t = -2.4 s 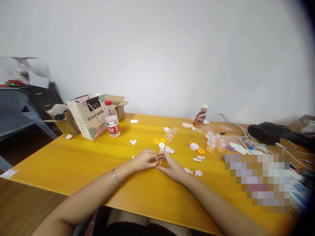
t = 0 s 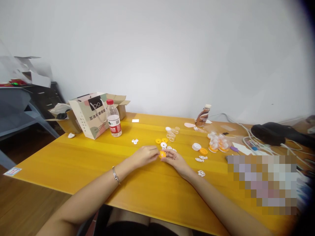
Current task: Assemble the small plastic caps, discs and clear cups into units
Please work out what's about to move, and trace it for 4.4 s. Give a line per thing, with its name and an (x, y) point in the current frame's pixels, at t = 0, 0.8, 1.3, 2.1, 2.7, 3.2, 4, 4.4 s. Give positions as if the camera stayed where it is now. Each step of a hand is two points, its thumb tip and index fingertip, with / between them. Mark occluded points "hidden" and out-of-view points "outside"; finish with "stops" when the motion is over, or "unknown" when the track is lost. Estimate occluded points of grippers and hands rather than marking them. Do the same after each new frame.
small white gear: hidden (163, 165) (166, 188) hidden hidden hidden hidden hidden
left hand: (157, 155)/(158, 156) (155, 153)/(157, 153) (165, 190)/(170, 183) (162, 164)/(162, 164) (162, 158)/(164, 157) (134, 157)/(136, 155) (138, 151)/(140, 153) (152, 151)/(154, 152)

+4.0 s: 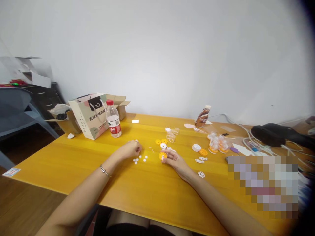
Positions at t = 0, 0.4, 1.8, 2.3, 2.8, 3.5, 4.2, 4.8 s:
orange plastic cap: (163, 156) (161, 158) (160, 159) (181, 140) (177, 144) (168, 153) (165, 157) (166, 157)
white plastic disc: (196, 147) (196, 147) (196, 147) hidden hidden (163, 149) (162, 156) (163, 155)
small white gear: hidden hidden (161, 158) (183, 140) (178, 144) hidden hidden hidden
left hand: (137, 151)/(139, 154) (151, 152)/(154, 153) (160, 154)/(158, 151) (187, 149)/(190, 150) unknown
right hand: (164, 159)/(162, 152) (162, 160)/(160, 153) (161, 161)/(161, 154) (182, 146)/(184, 137) (178, 148)/(178, 140) (166, 156)/(168, 149) (164, 161)/(164, 153) (164, 160)/(164, 151)

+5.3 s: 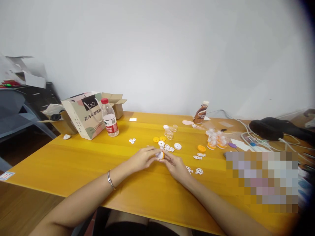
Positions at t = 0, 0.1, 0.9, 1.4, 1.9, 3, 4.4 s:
white plastic disc: (160, 155) (160, 156) (158, 157) (159, 168) stops
white perforated plastic piece: (197, 157) (197, 157) (197, 157) (196, 157) (174, 162) (163, 158) (163, 158)
left hand: (157, 158)/(164, 152) (157, 159)/(163, 153) (160, 160)/(162, 155) (158, 175)/(163, 169) (159, 155)/(165, 151) (159, 149)/(157, 147) (160, 154)/(165, 151)
right hand: (162, 160)/(157, 149) (162, 160)/(157, 149) (160, 162)/(159, 154) (191, 164)/(191, 159) (178, 163)/(181, 161) (167, 148)/(167, 145) (164, 153)/(163, 150)

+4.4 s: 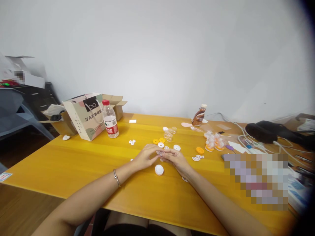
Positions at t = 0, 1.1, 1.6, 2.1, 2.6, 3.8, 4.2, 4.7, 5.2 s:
white perforated plastic piece: (159, 153) (160, 153) (161, 153) (158, 152) (156, 151) (161, 153) (161, 153) (159, 149) (159, 165)
white perforated plastic piece: (163, 153) (162, 154) (163, 154) (168, 149) (164, 150) (163, 153) (163, 153) (161, 149) (160, 165)
left hand: (160, 156)/(165, 152) (161, 156)/(164, 152) (161, 156)/(163, 152) (159, 156)/(162, 152) (156, 153)/(159, 150) (160, 155)/(164, 150) (161, 156)/(164, 152) (160, 151)/(160, 149) (159, 169)/(162, 166)
right hand: (164, 155)/(163, 152) (163, 156)/(163, 153) (164, 155)/(163, 153) (169, 148)/(169, 146) (166, 152)/(167, 150) (164, 155)/(163, 150) (164, 154)/(163, 151) (164, 157)/(164, 151) (160, 176)/(160, 167)

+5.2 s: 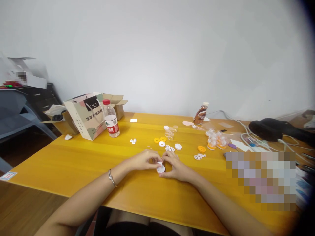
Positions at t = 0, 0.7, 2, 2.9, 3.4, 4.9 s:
white plastic disc: (160, 169) (165, 159) (164, 158) (166, 156) (166, 157) (164, 158)
white perforated plastic piece: (160, 164) (166, 157) hidden hidden hidden hidden
white perforated plastic piece: (161, 164) (167, 157) hidden hidden hidden hidden
clear plastic cup: (169, 137) (169, 137) (161, 155) (163, 154) (162, 156) (163, 153)
left hand: (160, 168)/(163, 165) (164, 139)/(164, 138) (161, 155)/(164, 151) (162, 153)/(161, 151) (161, 155)/(164, 152) (163, 151)/(166, 144)
right hand: (161, 175)/(161, 166) (164, 164)/(165, 157) (163, 160)/(161, 159) (164, 158)/(161, 153) (164, 160)/(161, 156) (165, 157)/(163, 161)

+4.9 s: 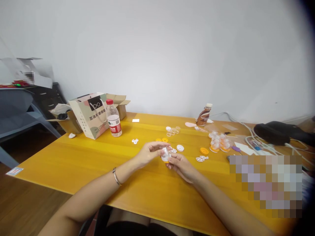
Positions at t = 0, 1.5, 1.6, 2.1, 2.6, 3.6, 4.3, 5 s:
white plastic disc: (166, 159) (167, 159) (166, 160) (166, 163) (171, 152) hidden (204, 138) (204, 138)
clear plastic cup: (165, 153) (165, 156) (164, 157) (164, 161) (171, 149) hidden (205, 135) (205, 135)
white round gear: hidden hidden hidden hidden hidden hidden (135, 140) (147, 154)
left hand: (166, 151)/(168, 145) (163, 154)/(164, 152) (163, 156)/(167, 153) (164, 159)/(166, 156) (166, 157)/(167, 143) (143, 138)/(146, 137) (135, 138)/(135, 140) (156, 158)/(156, 159)
right hand: (167, 158)/(165, 162) (165, 161)/(162, 158) (164, 162)/(161, 159) (163, 165)/(163, 165) (170, 153)/(169, 149) unknown

